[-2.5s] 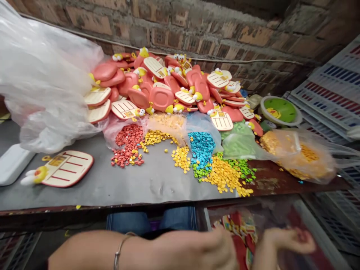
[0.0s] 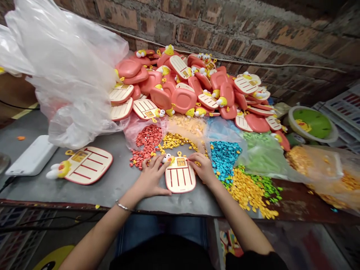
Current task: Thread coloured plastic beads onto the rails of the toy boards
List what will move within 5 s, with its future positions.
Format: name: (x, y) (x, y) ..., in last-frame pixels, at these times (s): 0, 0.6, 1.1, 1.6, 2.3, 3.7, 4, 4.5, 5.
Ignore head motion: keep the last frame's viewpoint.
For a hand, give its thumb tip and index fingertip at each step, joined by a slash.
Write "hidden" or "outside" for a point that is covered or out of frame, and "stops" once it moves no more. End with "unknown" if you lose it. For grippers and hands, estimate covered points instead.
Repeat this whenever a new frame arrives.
cream and red rabbit toy board: (180, 175) (180, 179) (177, 172) (178, 167) stops
left hand: (172, 193)/(172, 162) (173, 193)/(173, 163) (170, 187)/(169, 159) (170, 182)/(171, 153) (173, 178)/(175, 151) stops
right hand: (189, 160)/(188, 162) (178, 169)/(175, 163) (166, 150)/(163, 150) (158, 140)/(155, 141) (186, 151)/(186, 155) (173, 139)/(172, 141) (186, 152)/(185, 154) (173, 158)/(172, 162) (161, 140)/(157, 142)

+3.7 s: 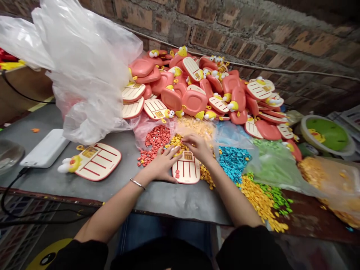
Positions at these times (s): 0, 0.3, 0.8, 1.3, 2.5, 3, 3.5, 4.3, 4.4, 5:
right hand: (183, 142)/(182, 143) (194, 155)/(193, 158) (182, 160)/(180, 164) (170, 142)/(166, 143) (195, 160)/(195, 164) (180, 162)/(179, 161) (193, 145)/(190, 146) (195, 158)/(191, 151) (194, 160)/(190, 151) (195, 147)/(191, 145)

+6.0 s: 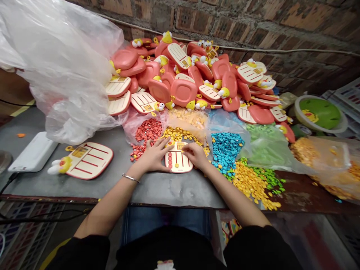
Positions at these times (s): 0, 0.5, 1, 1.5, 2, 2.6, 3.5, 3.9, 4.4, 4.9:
right hand: (183, 152)/(181, 151) (192, 147)/(187, 145) (186, 144)/(185, 146) (184, 151)/(183, 154) (184, 140)/(182, 141) (187, 144)/(186, 145) (208, 144)/(205, 145) (215, 148)/(212, 147) (222, 146)/(216, 146) (216, 149)/(214, 148)

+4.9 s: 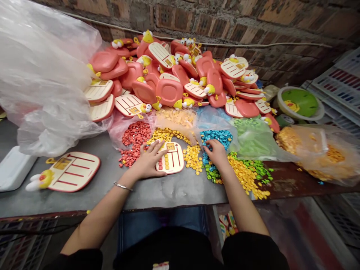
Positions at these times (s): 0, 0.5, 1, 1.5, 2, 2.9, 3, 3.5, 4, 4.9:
right hand: (205, 146)/(204, 145) (178, 145)/(177, 144) (176, 147)/(175, 150) (173, 166)/(175, 168) (205, 149)/(203, 149) (176, 150)/(174, 152) (175, 152)/(173, 155) (178, 151)/(173, 146) (171, 152)/(169, 150) (209, 155)/(205, 155)

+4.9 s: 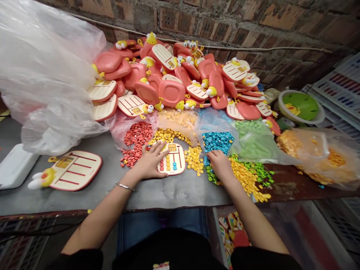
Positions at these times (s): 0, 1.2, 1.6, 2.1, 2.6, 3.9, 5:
left hand: (167, 174)/(170, 151) (166, 174)/(170, 151) (167, 175)/(170, 151) (166, 174)/(170, 151) (167, 174)/(169, 151) (167, 172)/(171, 149) (164, 149)/(169, 147)
right hand: (210, 156)/(206, 157) (185, 158)/(183, 158) (206, 153)/(203, 153) (177, 145)/(176, 145) (179, 151)/(179, 155) (211, 165)/(208, 164) (209, 153)/(206, 151)

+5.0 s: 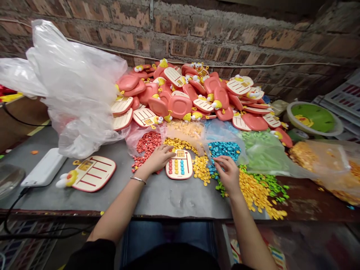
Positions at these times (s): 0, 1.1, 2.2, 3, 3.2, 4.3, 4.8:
left hand: (172, 156)/(176, 155) (175, 178)/(179, 155) stops
right hand: (216, 162)/(212, 160) (218, 188)/(214, 188) (214, 176)/(211, 175) (223, 173)/(219, 172) (223, 178)/(220, 178) (186, 153)/(186, 156) (194, 154)/(189, 152)

